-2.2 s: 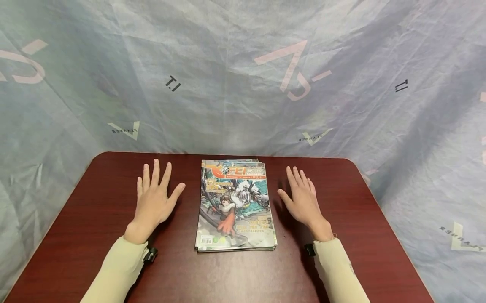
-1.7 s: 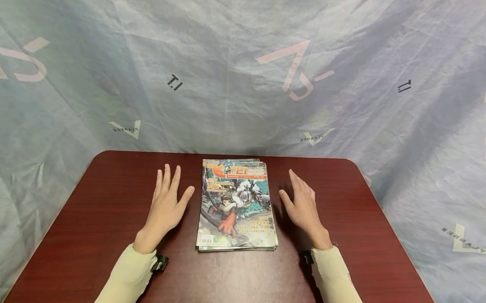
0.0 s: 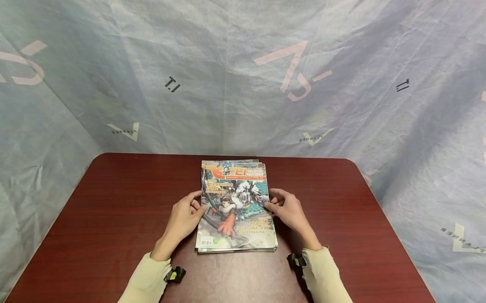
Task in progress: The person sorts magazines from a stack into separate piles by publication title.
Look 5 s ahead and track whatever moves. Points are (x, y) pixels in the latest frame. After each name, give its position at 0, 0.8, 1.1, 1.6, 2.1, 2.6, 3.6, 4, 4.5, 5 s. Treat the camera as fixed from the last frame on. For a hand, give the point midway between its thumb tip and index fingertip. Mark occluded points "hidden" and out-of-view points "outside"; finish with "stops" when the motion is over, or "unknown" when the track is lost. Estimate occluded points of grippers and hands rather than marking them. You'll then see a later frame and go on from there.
orange-titled FEI magazine: (235, 205) (236, 205) (237, 205) (239, 206) (239, 206) (241, 205) (266, 205) (279, 207) (294, 209) (305, 210)
left hand: (205, 199) (205, 199) (206, 200) (207, 200) (207, 202) (210, 200) (236, 199) (248, 200) (264, 202) (275, 202)
right hand: (269, 197) (267, 200) (268, 200) (270, 200) (270, 198) (272, 198) (298, 198) (309, 201) (324, 204) (335, 204)

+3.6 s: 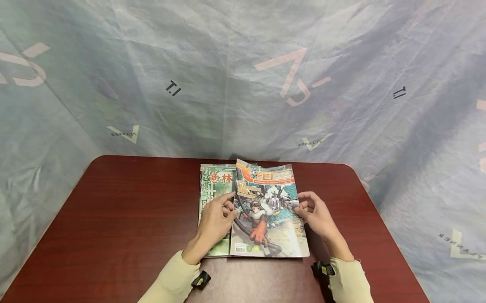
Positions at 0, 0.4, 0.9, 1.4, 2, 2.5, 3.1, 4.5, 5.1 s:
orange-titled FEI magazine: (267, 210) (279, 211) (294, 213) (305, 214) (310, 218) stops
left hand: (237, 203) (249, 205) (264, 207) (276, 207) (283, 212) (286, 216) (290, 222) (232, 199) (210, 195)
right hand: (297, 203) (309, 205) (323, 208) (334, 208) (338, 211) (341, 213) (339, 215) (327, 200) (298, 198)

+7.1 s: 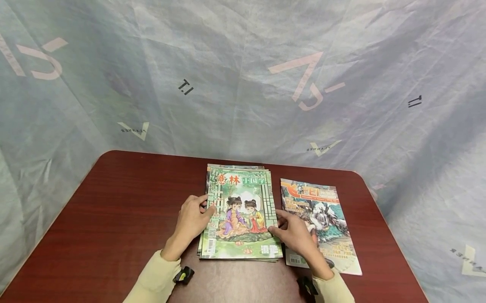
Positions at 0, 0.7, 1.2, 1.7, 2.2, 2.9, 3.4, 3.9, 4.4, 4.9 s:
green magazine with two girls on the cover: (241, 212) (245, 213) (245, 212) (245, 212) (236, 207) (207, 200) (187, 198) (168, 200) (155, 203) (155, 208)
left hand: (211, 202) (213, 202) (213, 203) (213, 203) (203, 196) (175, 188) (152, 186) (130, 190) (115, 194) (116, 197)
right hand: (273, 220) (277, 216) (279, 216) (279, 215) (269, 211) (240, 203) (218, 201) (202, 202) (188, 206) (185, 211)

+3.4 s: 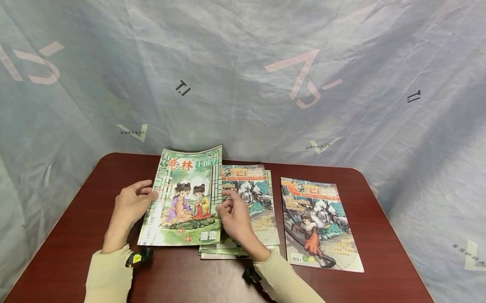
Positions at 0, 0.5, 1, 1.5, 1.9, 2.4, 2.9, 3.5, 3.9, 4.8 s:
green magazine with two girls on the cover: (187, 199) (168, 200) (155, 204) (156, 209) stops
left hand: (153, 187) (130, 192) (116, 195) (117, 199) (119, 196) (118, 195) (118, 195) (117, 191) (126, 186) (166, 183)
right hand: (218, 201) (202, 202) (189, 206) (186, 211) (186, 211) (186, 211) (182, 216) (186, 212) (202, 200) (235, 199)

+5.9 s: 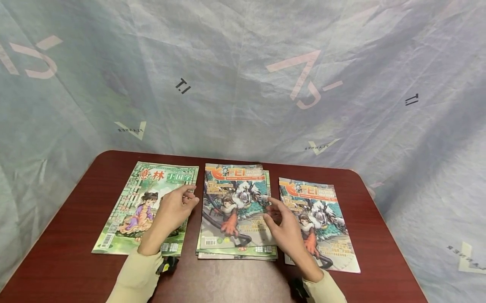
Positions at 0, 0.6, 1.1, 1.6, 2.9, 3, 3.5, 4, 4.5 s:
orange-titled FEI magazine: (235, 205) (235, 205) (236, 204) (236, 204) (242, 206) (241, 205) (249, 205) (267, 206) (293, 210)
left hand: (197, 193) (202, 201) (205, 203) (206, 203) (211, 203) (211, 203) (218, 202) (235, 204) (260, 207)
right hand: (266, 206) (269, 211) (269, 213) (270, 214) (271, 215) (271, 215) (277, 216) (296, 217) (325, 221)

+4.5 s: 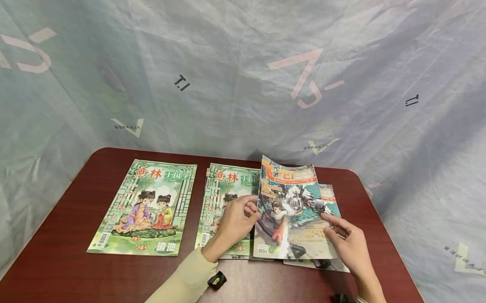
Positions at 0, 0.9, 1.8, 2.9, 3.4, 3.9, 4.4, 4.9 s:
orange-titled FEI magazine: (292, 210) (316, 220) (317, 222) (313, 222) stops
left hand: (259, 206) (283, 216) (288, 216) (290, 220) (287, 217) (267, 211) (236, 205) (214, 200)
right hand: (324, 221) (348, 231) (350, 234) (353, 237) (350, 231) (335, 221) (313, 218) (290, 217)

